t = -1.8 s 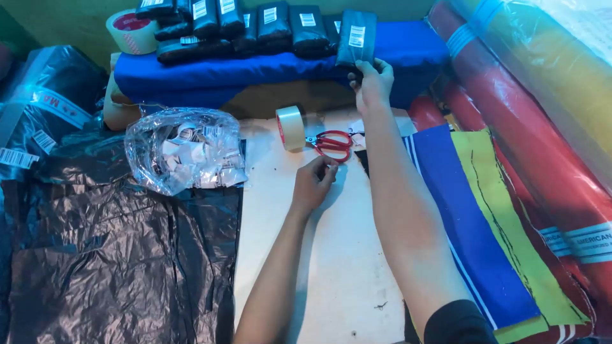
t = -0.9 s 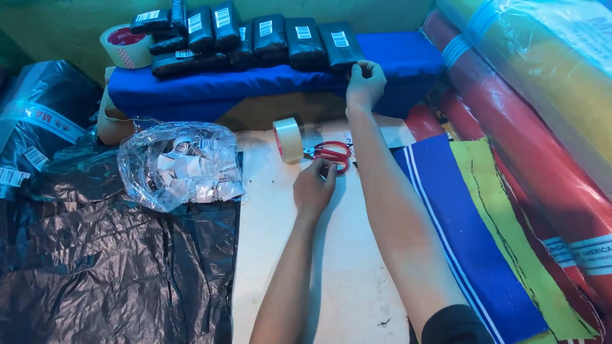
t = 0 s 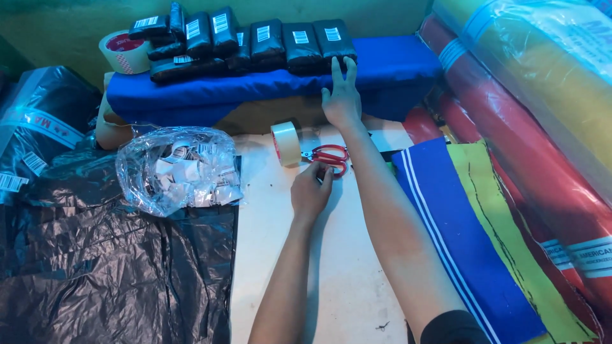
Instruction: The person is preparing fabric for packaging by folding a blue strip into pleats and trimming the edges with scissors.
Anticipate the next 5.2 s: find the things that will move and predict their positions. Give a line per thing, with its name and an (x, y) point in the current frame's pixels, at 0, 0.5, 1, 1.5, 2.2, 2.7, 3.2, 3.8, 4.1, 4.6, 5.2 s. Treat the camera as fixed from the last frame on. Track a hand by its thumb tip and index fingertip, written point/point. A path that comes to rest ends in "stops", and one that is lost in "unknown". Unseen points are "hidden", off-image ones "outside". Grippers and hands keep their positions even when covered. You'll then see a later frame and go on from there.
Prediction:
blue fabric strip with white stripes: (462, 239) (462, 239) (462, 239) (462, 239) (459, 237) (345, 236) (344, 239) (310, 206) (332, 208) (297, 209) (266, 244)
left hand: (332, 171)/(327, 167) (311, 171)/(313, 171) (298, 208)/(300, 204) (304, 209)/(305, 206) (296, 204)/(299, 202) (261, 193)/(262, 187) (264, 196)/(268, 198) (242, 194)/(269, 179) (315, 224)/(317, 236) (290, 201)/(277, 181) (123, 234)/(80, 241)
right hand: (324, 89)/(334, 58) (321, 171)/(322, 161) (303, 207)/(299, 202) (314, 198)/(311, 189) (418, 181)/(437, 167) (289, 206)/(287, 186) (291, 203)/(290, 198) (325, 192)/(311, 181) (367, 175)/(350, 176) (321, 190)/(297, 183) (377, 168)/(371, 171)

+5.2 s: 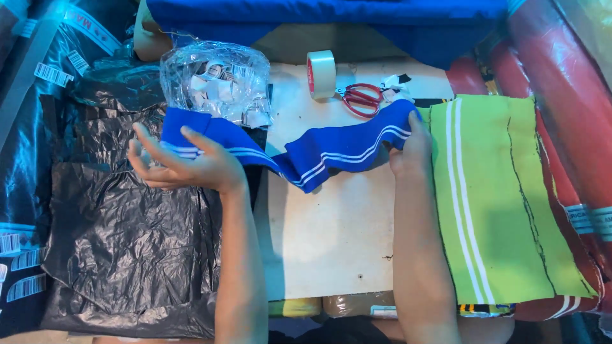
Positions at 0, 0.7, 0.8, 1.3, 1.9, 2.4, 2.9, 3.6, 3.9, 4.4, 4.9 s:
blue fabric strip with white stripes: (298, 161) (296, 147) (303, 148) (283, 150) (279, 149) (279, 150) (275, 151) stops
left hand: (174, 129)/(140, 124) (300, 155)/(282, 126) (302, 156)/(285, 127) (327, 156)/(312, 132) (351, 144)/(346, 128) (350, 154)/(352, 132) (358, 164)/(361, 130) (344, 159)/(351, 142) (341, 158)/(341, 139) (340, 161)/(340, 141) (336, 154)/(333, 137)
right hand: (413, 110)/(406, 113) (394, 122)/(391, 131) (390, 127)/(390, 139) (379, 142)/(386, 134) (362, 132)/(357, 137) (366, 140)/(373, 138) (367, 139)/(372, 137) (358, 143)/(368, 135) (358, 146)/(367, 133) (363, 136)/(368, 124) (355, 179)/(356, 157)

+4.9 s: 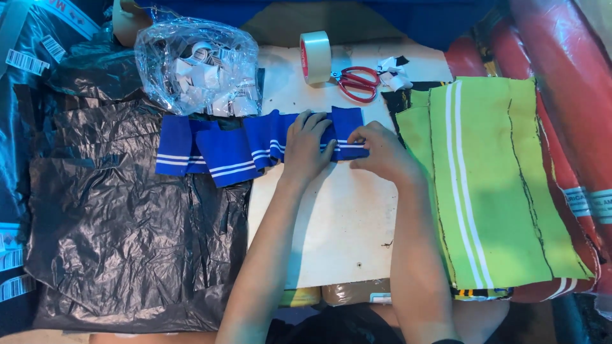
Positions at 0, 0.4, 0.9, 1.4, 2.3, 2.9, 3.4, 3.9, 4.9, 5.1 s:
left hand: (332, 142)/(329, 124) (332, 142)/(328, 124) (337, 136)/(329, 124) (337, 140)/(332, 123) (346, 151)/(340, 126) (344, 156)/(339, 131) (344, 154)/(340, 131) (353, 155)/(350, 130) (333, 138)/(321, 101) (325, 132)/(318, 101)
right hand: (352, 167)/(352, 144) (352, 156)/(352, 152) (348, 159)/(347, 156) (360, 132)/(356, 117) (357, 127)/(363, 126) (360, 125)/(364, 123) (360, 127)/(364, 118) (367, 123)/(375, 108) (345, 120)/(349, 109) (348, 120)/(349, 111)

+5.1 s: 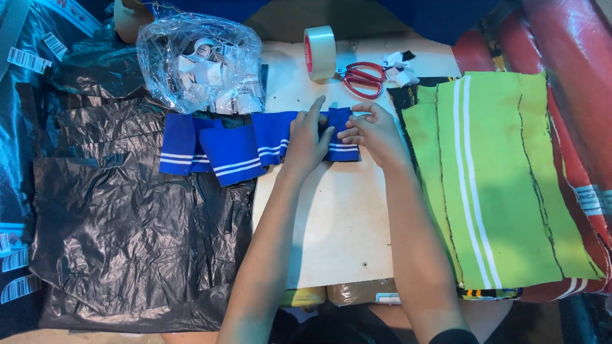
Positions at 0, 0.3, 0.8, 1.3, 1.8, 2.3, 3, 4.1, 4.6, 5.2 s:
left hand: (330, 129)/(323, 98) (329, 127)/(323, 97) (329, 127)/(333, 118) (303, 114)/(313, 107) (328, 127)/(330, 120) (330, 128)/(330, 121) (308, 120)/(308, 113) (340, 137)/(337, 126) stops
right hand: (353, 117)/(354, 108) (345, 124)/(347, 113) (336, 125)/(335, 118) (319, 131)/(326, 110) (355, 114)/(362, 119) (343, 122)/(354, 120) (351, 118)/(362, 105) (355, 104)/(365, 95) stops

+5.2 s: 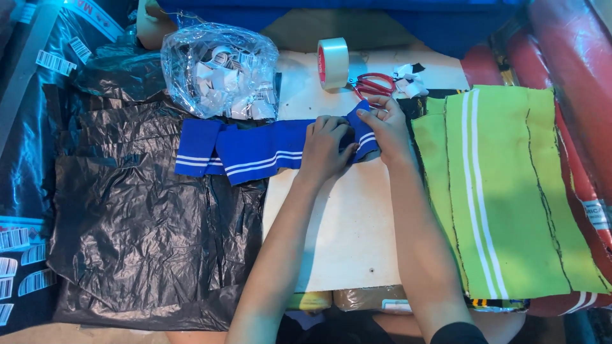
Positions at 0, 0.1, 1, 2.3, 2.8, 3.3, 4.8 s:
blue fabric strip with white stripes: (280, 145) (280, 145) (280, 145) (269, 149) (268, 149) (275, 147) (280, 148)
left hand: (354, 145)/(349, 134) (354, 146)/(349, 134) (356, 145)/(350, 134) (316, 115)/(317, 101) (313, 116)/(321, 103) (329, 131)/(332, 118) (351, 142)/(348, 131)
right hand: (364, 108)/(374, 99) (362, 108)/(371, 99) (363, 111)/(373, 100) (335, 131)/(338, 112) (326, 141)/(325, 116) (363, 117)/(369, 127) (362, 116)/(378, 98)

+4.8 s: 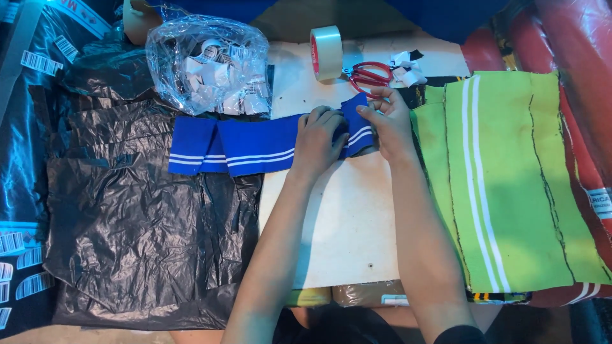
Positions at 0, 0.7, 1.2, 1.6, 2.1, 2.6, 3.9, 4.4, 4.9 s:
blue fabric strip with white stripes: (274, 143) (262, 146) (251, 146) (253, 145) (260, 145) (261, 145) (262, 143) (250, 142) (248, 142)
left hand: (346, 136)/(344, 124) (325, 147)/(324, 128) (294, 116)/(303, 105) (294, 116)/(303, 106) (318, 121)/(317, 117) (318, 120)/(317, 114) (335, 143)/(327, 127) (296, 112)/(302, 101) (296, 111)/(302, 100)
right hand: (357, 109)/(373, 89) (338, 109)/(345, 96) (309, 130)/(308, 108) (314, 128)/(312, 105) (342, 116)/(349, 116) (338, 120)/(345, 116) (346, 111)/(348, 99) (309, 126)/(316, 102) (308, 128)/(312, 102)

